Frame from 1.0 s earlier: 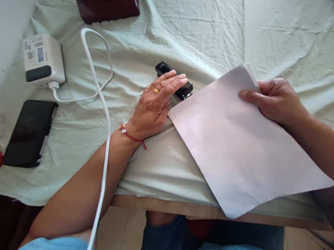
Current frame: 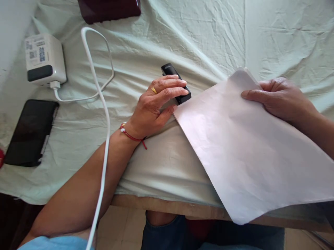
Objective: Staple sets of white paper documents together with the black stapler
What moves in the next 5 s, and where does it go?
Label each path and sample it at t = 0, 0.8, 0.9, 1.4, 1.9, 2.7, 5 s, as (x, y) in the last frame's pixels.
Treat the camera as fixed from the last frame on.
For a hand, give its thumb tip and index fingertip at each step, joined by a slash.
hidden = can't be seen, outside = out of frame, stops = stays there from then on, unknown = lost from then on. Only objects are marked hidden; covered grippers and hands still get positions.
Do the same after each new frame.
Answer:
black stapler: (176, 83) (176, 82) (176, 83) (177, 82) (177, 81) (168, 82) (166, 81)
stack of white paper sheets: (249, 147) (251, 152) (251, 154) (252, 154) (252, 150) (235, 143) (227, 140)
left hand: (180, 109)/(191, 96) (181, 110)/(191, 96) (181, 108)/(192, 96) (182, 102)/(195, 92) (180, 104)/(195, 92) (161, 94)/(180, 91) (181, 109)/(174, 115)
right hand: (241, 98)/(241, 103) (241, 99)/(246, 102) (241, 100)/(246, 103) (241, 100)/(246, 104) (244, 97)/(249, 100) (237, 99)/(238, 102) unknown

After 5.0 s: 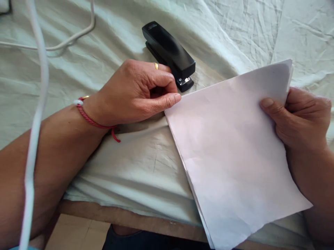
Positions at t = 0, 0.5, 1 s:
stack of white paper sheets: (236, 153) (240, 147) (235, 144)
left hand: (182, 99)/(170, 105) (186, 99)/(180, 99) (184, 98)/(175, 103)

